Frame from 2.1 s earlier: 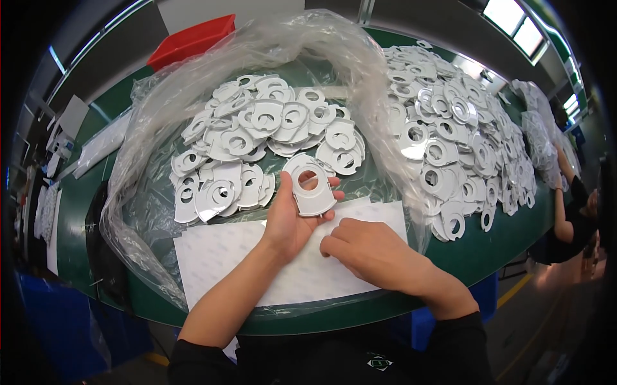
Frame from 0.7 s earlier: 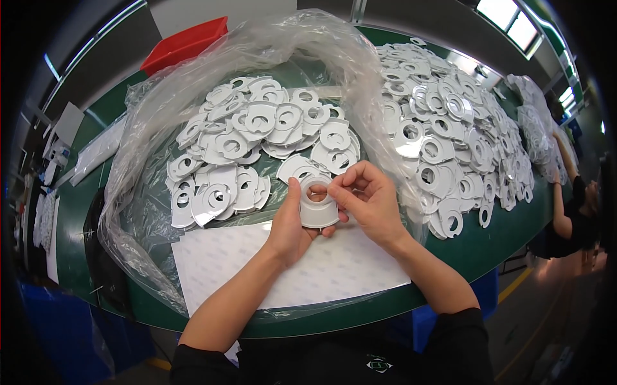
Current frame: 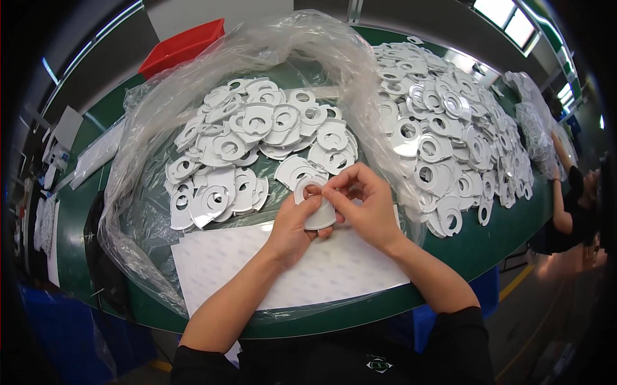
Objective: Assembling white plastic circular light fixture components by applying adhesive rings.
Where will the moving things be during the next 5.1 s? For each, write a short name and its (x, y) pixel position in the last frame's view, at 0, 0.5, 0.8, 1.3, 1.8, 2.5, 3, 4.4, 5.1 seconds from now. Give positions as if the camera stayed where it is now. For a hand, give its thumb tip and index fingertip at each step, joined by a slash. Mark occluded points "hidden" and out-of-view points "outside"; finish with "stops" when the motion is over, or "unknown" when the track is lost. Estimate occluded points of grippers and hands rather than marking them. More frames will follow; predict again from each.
white plastic fixture plate: (315, 204) (315, 205) (321, 207) (329, 216) (325, 214) hidden hidden hidden hidden
white plastic fixture plate: (296, 173) (296, 173) (296, 173) (296, 173) (296, 173) (305, 177) (301, 181) (317, 201) (316, 201)
translucent adhesive ring: (312, 193) (313, 194) (320, 197) (331, 203) (328, 203) hidden hidden hidden hidden
left hand: (319, 195)/(327, 191) (319, 195)/(326, 188) (327, 200)/(335, 189) (295, 179)/(334, 181) (287, 171)/(336, 183) (298, 195)/(300, 182) (296, 189)/(289, 161) (287, 176)/(333, 188) (287, 177)/(328, 189)
right hand: (329, 193)/(334, 188) (340, 192)/(333, 173) (337, 189)/(332, 185) (330, 200)/(353, 198) (344, 200)/(349, 194) (332, 214)/(328, 204) (326, 272)/(320, 255) (335, 192)/(343, 181) unknown

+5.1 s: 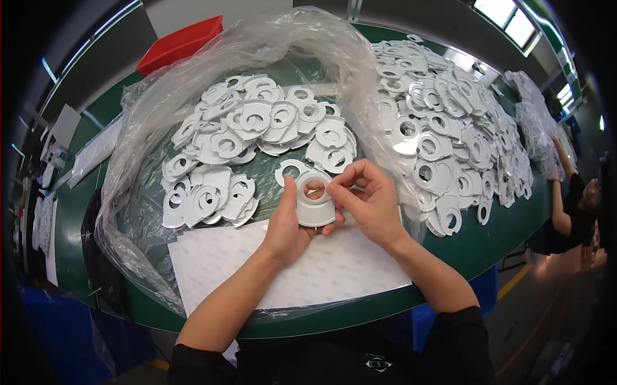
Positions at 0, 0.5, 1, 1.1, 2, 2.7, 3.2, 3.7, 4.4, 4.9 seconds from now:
white plastic fixture plate: (314, 199) (314, 200) (315, 201) (315, 201) (325, 210) (324, 212) (446, 90) hidden hidden hidden
white plastic fixture plate: (293, 175) (293, 175) (293, 175) (293, 175) (293, 175) (293, 175) (293, 175) (304, 178) (323, 200) (320, 205)
translucent adhesive ring: hidden hidden (313, 189) (314, 189) (324, 198) (327, 201) hidden hidden hidden hidden
left hand: (285, 174)/(326, 188) (284, 174)/(326, 189) (297, 176)/(324, 191) (310, 183)/(325, 192) (319, 191)/(339, 198) (284, 172)/(338, 203) (308, 183)/(316, 162) (286, 189)/(288, 178) (288, 174)/(333, 185) (290, 178)/(336, 188)

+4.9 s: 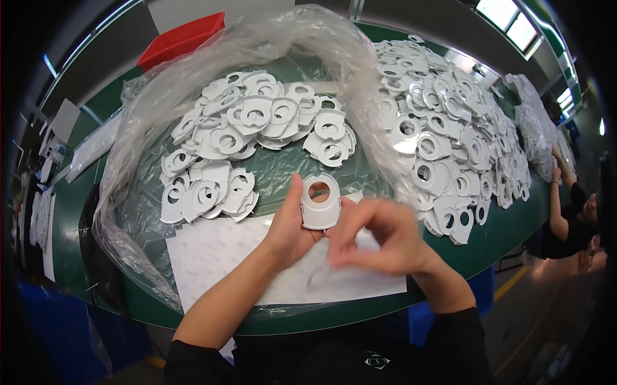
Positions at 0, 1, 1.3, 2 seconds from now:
translucent adhesive ring: (322, 275) (350, 164) (350, 163) (320, 191)
left hand: (290, 174)/(335, 185) (322, 189)/(337, 189) (325, 189)/(337, 195) (281, 173)/(338, 188)
right hand: (337, 256)/(344, 243) (363, 163)/(371, 154) (366, 162)/(373, 155) (336, 190)/(343, 177)

